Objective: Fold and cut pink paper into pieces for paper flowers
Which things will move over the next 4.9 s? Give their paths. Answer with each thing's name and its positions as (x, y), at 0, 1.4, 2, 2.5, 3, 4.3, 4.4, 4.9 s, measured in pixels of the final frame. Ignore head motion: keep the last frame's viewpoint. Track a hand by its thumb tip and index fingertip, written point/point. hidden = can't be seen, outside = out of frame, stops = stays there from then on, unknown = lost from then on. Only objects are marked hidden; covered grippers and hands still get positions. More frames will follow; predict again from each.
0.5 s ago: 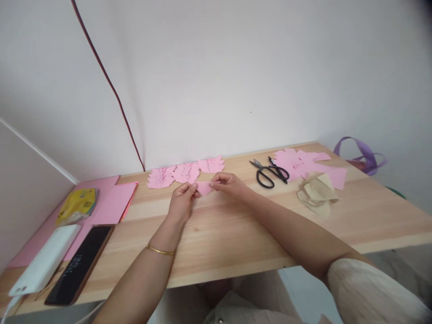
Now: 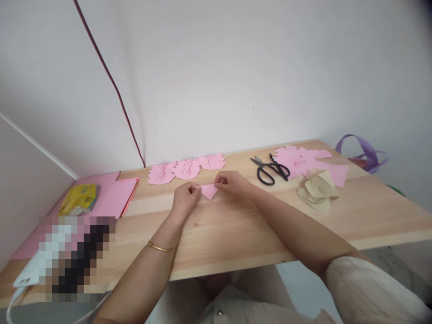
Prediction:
left hand: (200, 188)/(199, 192) (208, 199)/(209, 195) stops
right hand: (217, 185)/(217, 186) (220, 192)/(218, 194) (224, 190)/(227, 187) (222, 191)/(225, 189) (225, 190)/(228, 188) (221, 192)/(224, 189) (216, 197)/(220, 194) (220, 195)/(220, 193)

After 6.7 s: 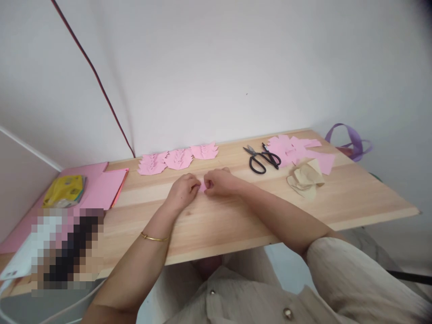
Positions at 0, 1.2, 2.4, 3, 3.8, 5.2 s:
small folded pink paper triangle: (202, 185) (207, 185) (202, 186) (201, 183) (199, 171) (194, 173)
right hand: (208, 190)/(210, 189) (215, 178)/(216, 177) (212, 180)/(213, 178) (208, 182)/(208, 177) (207, 173)/(205, 171) (202, 173)/(204, 174)

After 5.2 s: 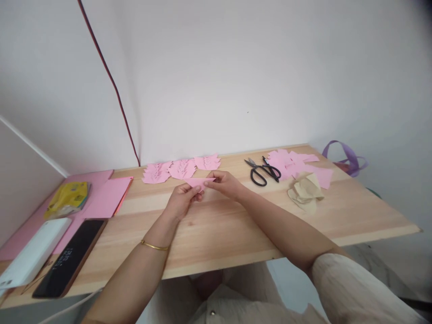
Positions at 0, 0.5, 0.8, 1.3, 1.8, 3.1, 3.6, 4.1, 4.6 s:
small folded pink paper triangle: (198, 183) (198, 180) (209, 190) (208, 190) (205, 177) (197, 188) (198, 182) stops
left hand: (202, 188)/(202, 187) (195, 184)/(193, 185) (203, 190)/(200, 195) (202, 192)/(199, 196) (183, 176)/(184, 179) (192, 182)/(192, 188) (194, 183)/(194, 185) (198, 188)/(197, 185) (198, 187)/(198, 186)

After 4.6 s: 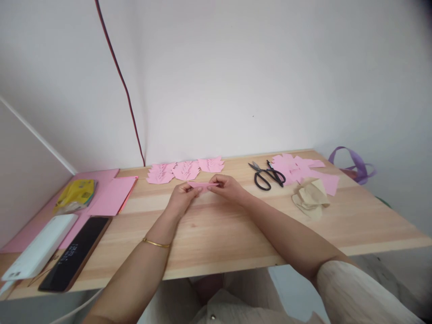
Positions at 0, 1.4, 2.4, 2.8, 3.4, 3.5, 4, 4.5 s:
right hand: (209, 188)/(211, 188) (209, 186)/(212, 188) (212, 182)/(209, 175) (208, 187)/(211, 189) (209, 185)/(210, 186) (208, 188)/(209, 187) (211, 181)/(212, 183) (208, 187)/(207, 187)

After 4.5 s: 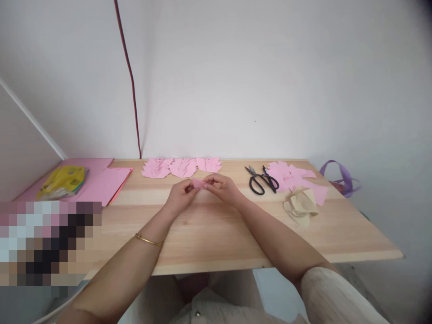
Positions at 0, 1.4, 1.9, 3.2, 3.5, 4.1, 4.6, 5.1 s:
small folded pink paper triangle: (198, 184) (199, 183) (196, 183) (199, 181) (196, 185) (203, 196) (205, 198) (206, 197)
left hand: (200, 189)/(200, 189) (199, 187)/(198, 186) (191, 179)/(188, 184) (196, 183)/(196, 182) (191, 180)/(188, 185) (196, 189)/(199, 188) (202, 201)/(203, 199) (202, 201)/(203, 198)
right hand: (205, 186)/(204, 185) (206, 184)/(207, 187) (207, 183)/(210, 187) (209, 181)/(213, 186) (207, 184)/(209, 188) (209, 195)/(208, 191) (210, 195)/(211, 195) (214, 194)/(215, 195)

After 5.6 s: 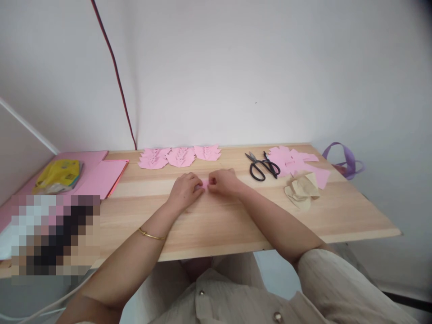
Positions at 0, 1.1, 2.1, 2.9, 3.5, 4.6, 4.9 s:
left hand: (202, 189)/(203, 188) (199, 188)/(201, 190) (201, 189)/(205, 188) (197, 188)/(207, 190) (191, 199)/(202, 197) (202, 200)/(206, 188) (201, 212)/(202, 198)

